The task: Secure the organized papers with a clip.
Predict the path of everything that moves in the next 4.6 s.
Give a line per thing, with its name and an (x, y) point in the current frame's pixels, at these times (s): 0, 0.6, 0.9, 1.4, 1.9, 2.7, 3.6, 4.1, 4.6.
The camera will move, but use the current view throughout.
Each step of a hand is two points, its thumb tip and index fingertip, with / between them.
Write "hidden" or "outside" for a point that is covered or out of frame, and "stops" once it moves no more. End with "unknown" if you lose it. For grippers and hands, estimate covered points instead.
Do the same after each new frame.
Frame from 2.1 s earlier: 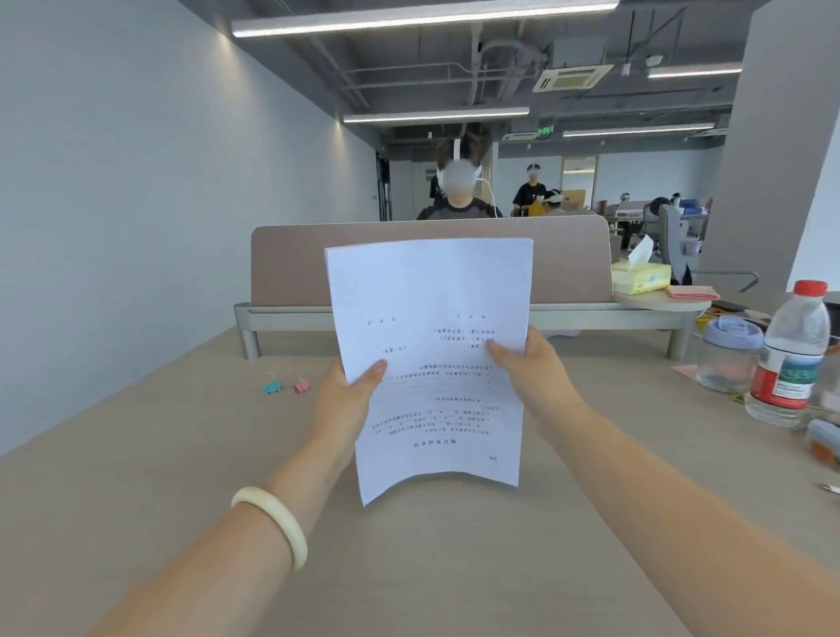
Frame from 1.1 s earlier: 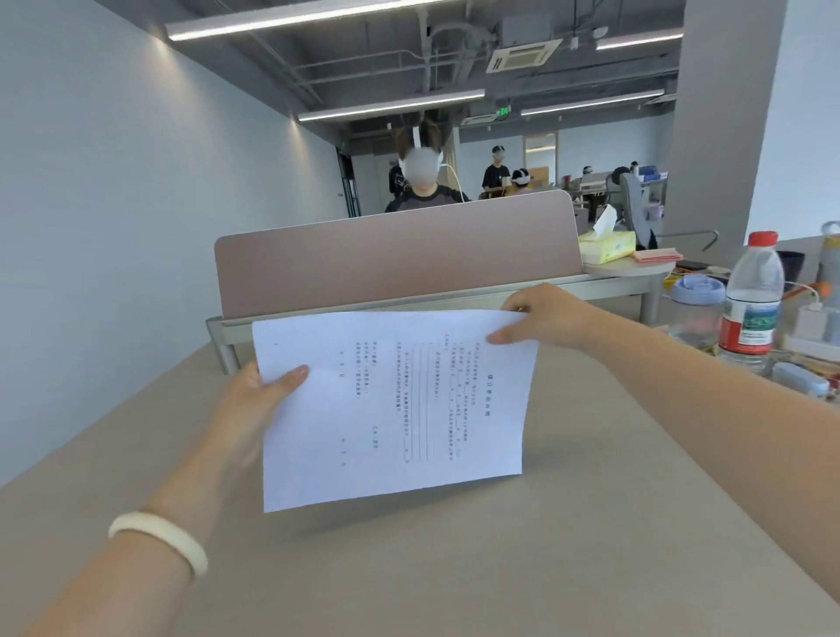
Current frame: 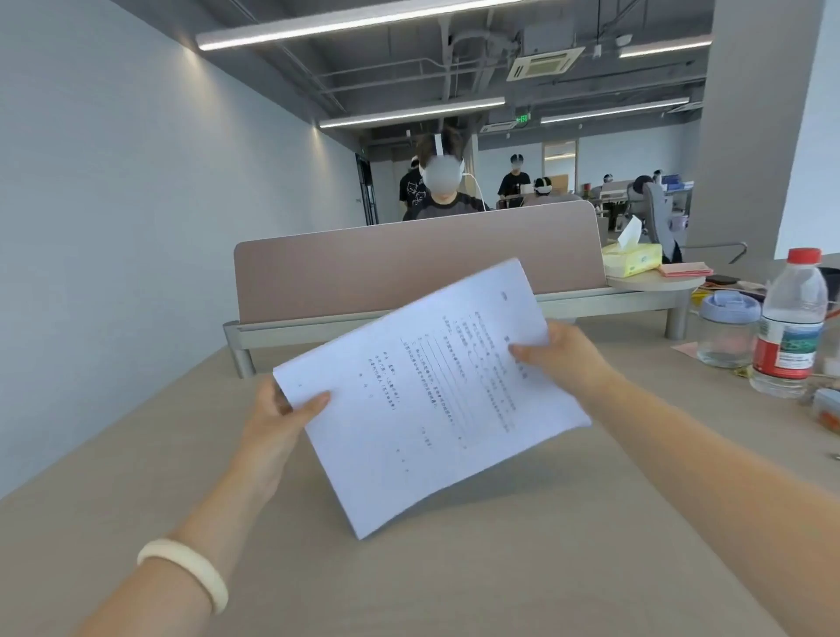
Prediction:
stack of printed white papers: (428, 391) (406, 389) (416, 378) (414, 381) (378, 405) (326, 470) (297, 455) (307, 457) (311, 458)
left hand: (338, 391)/(311, 365) (356, 355)/(356, 337) (368, 354)/(366, 340) (367, 369)/(362, 354) (322, 369)/(320, 356) (251, 415)/(264, 417) (242, 416)/(248, 419) (247, 414)/(249, 417) (251, 414)/(256, 418)
right hand: (511, 348)/(508, 342) (465, 291)/(465, 287) (465, 310)/(458, 300) (465, 338)/(456, 324) (414, 360)/(406, 353) (362, 390)/(363, 388) (259, 405)/(270, 407) (254, 396)/(256, 388) (258, 395)/(256, 391)

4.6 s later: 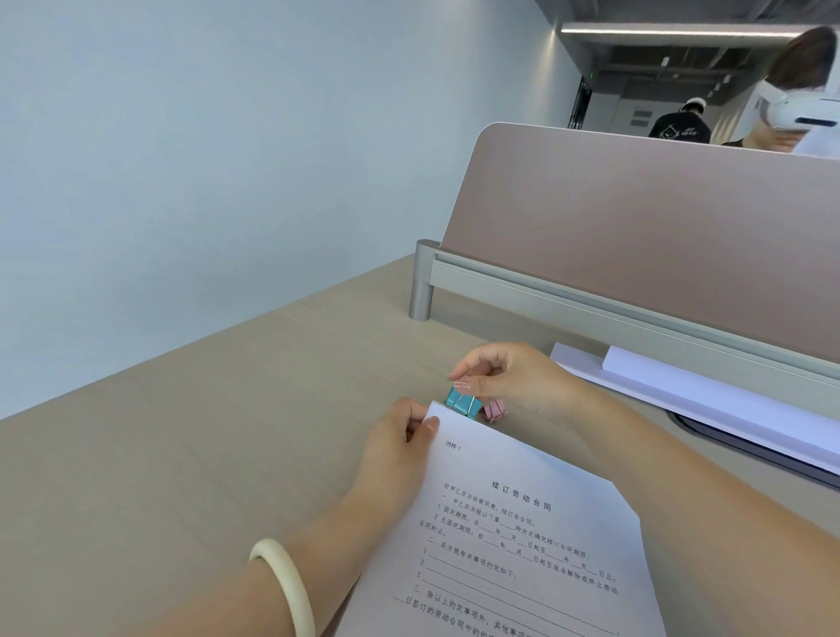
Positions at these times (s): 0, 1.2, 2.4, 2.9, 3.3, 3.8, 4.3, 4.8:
stack of printed white papers: (505, 554) (510, 556) (494, 568) (459, 553) (452, 549) stops
teal binder clip: (463, 402) (465, 421) (468, 428) (416, 410) (388, 420) stops
pink binder clip: (495, 410) (495, 410) (495, 410) (495, 410) (495, 410) (497, 417) (515, 424) (524, 427)
left hand: (429, 412)/(436, 425) (434, 411)/(437, 427) (436, 411)/(440, 422) (388, 397)/(391, 400) (485, 422)/(484, 422) (481, 416)/(482, 421) stops
right hand: (450, 387)/(450, 381) (451, 385)/(452, 416) (442, 454)/(460, 450) (552, 465)/(536, 464) (526, 452)/(510, 454) (484, 405)/(486, 415) (506, 423)/(516, 417) (516, 425)/(505, 410)

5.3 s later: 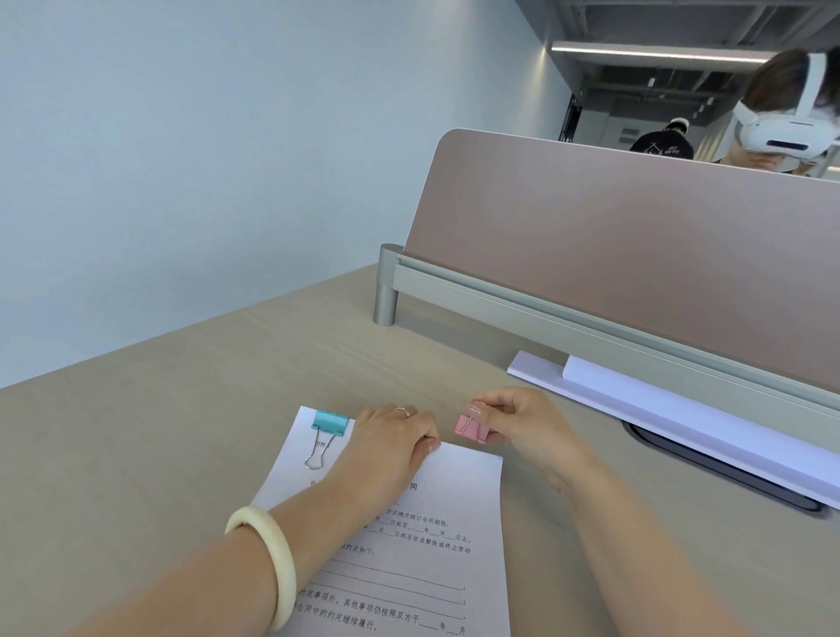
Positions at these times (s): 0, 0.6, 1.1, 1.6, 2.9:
stack of printed white papers: (390, 562) (396, 563) (391, 556) (391, 562) (314, 535)
pink binder clip: (472, 427) (470, 454) (468, 445) (465, 444) (441, 459)
left hand: (435, 426)/(430, 433) (438, 430)/(433, 433) (435, 425)/(432, 431) (434, 423)/(433, 432) (190, 530)/(211, 464)
right hand: (466, 407)/(462, 409) (461, 433)/(455, 435) (477, 392)/(450, 432) (449, 445)/(454, 423) outside/(336, 543)

